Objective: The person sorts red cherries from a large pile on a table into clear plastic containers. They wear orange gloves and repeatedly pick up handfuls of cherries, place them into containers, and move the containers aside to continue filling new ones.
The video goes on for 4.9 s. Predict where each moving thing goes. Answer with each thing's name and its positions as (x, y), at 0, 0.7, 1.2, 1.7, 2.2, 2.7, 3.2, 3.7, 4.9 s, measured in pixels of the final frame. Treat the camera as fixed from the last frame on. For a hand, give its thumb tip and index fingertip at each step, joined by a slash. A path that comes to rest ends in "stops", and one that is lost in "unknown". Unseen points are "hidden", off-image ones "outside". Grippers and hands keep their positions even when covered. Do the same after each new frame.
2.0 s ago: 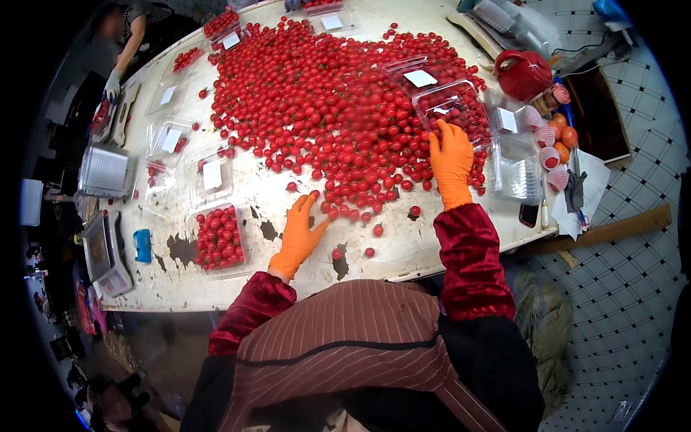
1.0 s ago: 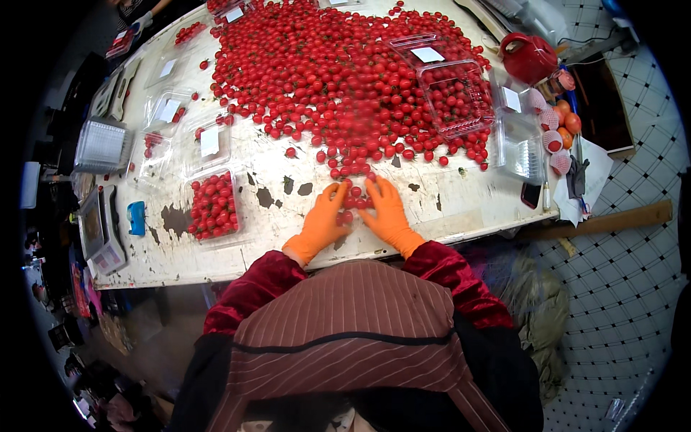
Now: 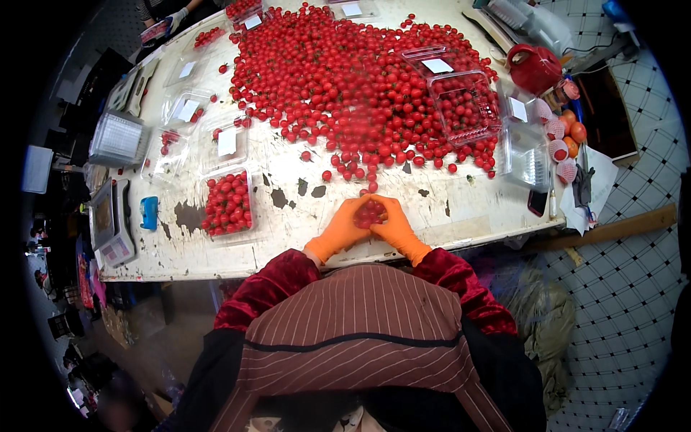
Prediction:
handful of red cherries: (370, 214) (361, 194) (349, 181) (332, 181) (333, 178) (226, 203) hidden hidden hidden
left hand: (371, 231)/(371, 194) (351, 175)/(362, 170) (327, 163)/(352, 163) (324, 159)/(337, 163) (312, 167)/(329, 156) (219, 194)/(210, 181) (218, 187)/(213, 183) (228, 186)/(221, 190) (236, 296)/(232, 293)
right hand: (371, 227)/(371, 197) (365, 187)/(361, 171) (368, 165)/(361, 158) (340, 177)/(331, 167) (361, 159)/(356, 146) (386, 161)/(383, 152) (370, 154)/(370, 134) unknown

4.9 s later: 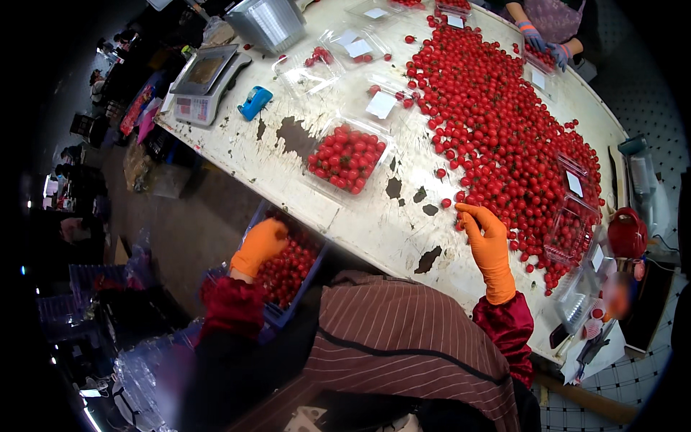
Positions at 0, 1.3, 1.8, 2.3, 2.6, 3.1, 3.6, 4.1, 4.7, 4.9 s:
single red cherry: hidden hidden (317, 152) (315, 214) (338, 207) (378, 170) (378, 170) (393, 183) (339, 166) hidden
left hand: (287, 236)/(284, 231) (373, 154)/(366, 138) (321, 151)/(314, 151) (287, 202)/(281, 199) (338, 216)/(332, 206) (312, 161)/(317, 148) (377, 197)/(379, 175) (391, 209)/(396, 201) (349, 186)/(342, 186) (352, 179)/(350, 169)
right hand: (463, 216)/(460, 207) (466, 232)/(464, 224) (456, 228)/(453, 220) (450, 230)/(447, 222) (454, 232)/(452, 224) (450, 233)/(448, 225) (445, 234)/(443, 226) (446, 238)/(444, 230) (437, 234)/(435, 227) (446, 238)/(445, 230)

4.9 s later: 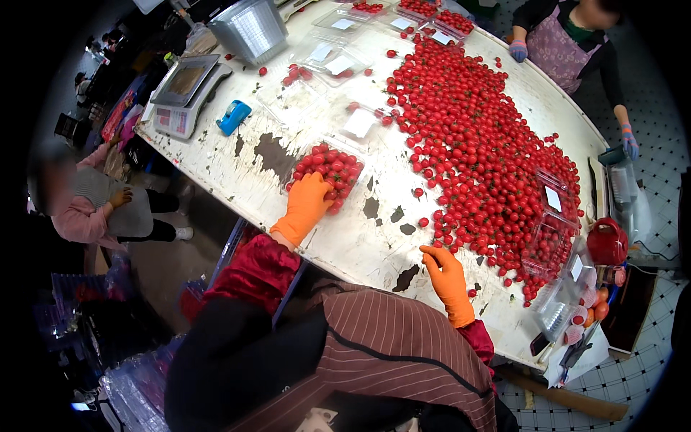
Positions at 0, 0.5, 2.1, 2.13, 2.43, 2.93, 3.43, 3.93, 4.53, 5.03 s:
empty clear clamshell container with white label: (551, 229) (551, 229) (551, 229) (551, 229) (550, 233) (536, 207) (409, 167) (490, 204) (563, 247) (560, 248)
clear clamshell container filled with red cherries: (329, 172) (329, 172) (241, 154) (240, 152) (251, 141) (243, 152) stops
left hand: (330, 198)/(329, 188) (311, 222)/(304, 218) (223, 119)/(220, 115) (219, 116)/(213, 113) (260, 115)/(257, 106) (403, 211)/(406, 188) (343, 164)/(341, 140) (463, 241)/(471, 190) (420, 240)/(422, 218) (422, 217)/(433, 172)
right hand: (425, 257)/(423, 248) (419, 257)/(417, 250) (458, 248)/(458, 244) (469, 248)/(471, 243) (516, 268)/(530, 258) (494, 241)/(502, 235) (440, 249)/(454, 226) (507, 252)/(513, 243) (544, 248)/(562, 241) (487, 191)/(515, 191)

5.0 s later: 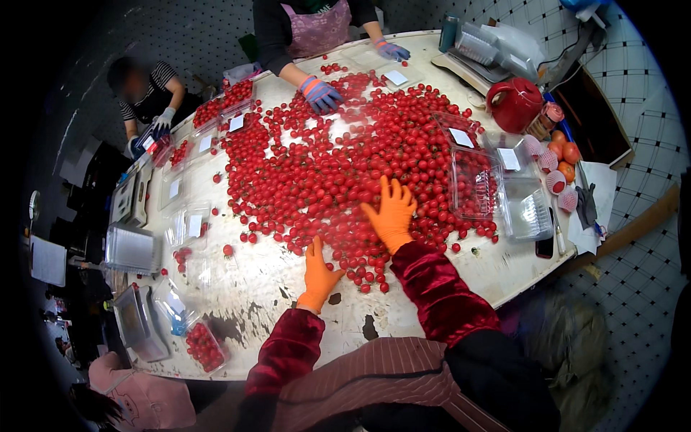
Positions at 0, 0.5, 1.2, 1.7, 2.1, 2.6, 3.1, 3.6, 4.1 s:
single red cherry: hidden hidden hidden hidden hidden (321, 323) (321, 323) (321, 323) (308, 344)
left hand: (344, 272)/(316, 236) (337, 260)/(308, 226) (342, 261)/(329, 241) (334, 251)/(351, 252) (319, 249)/(314, 242) (307, 260)/(303, 249) (309, 260)/(305, 250) (293, 301)/(289, 293) (325, 339)/(309, 318)
right hand: (365, 204)/(386, 177) (325, 244)/(327, 220) (403, 200)/(408, 195) (355, 254)/(356, 236) (332, 255)/(338, 226) (356, 250)/(355, 224) (346, 271)/(347, 244) (374, 282)/(367, 263) (374, 308)/(363, 288)

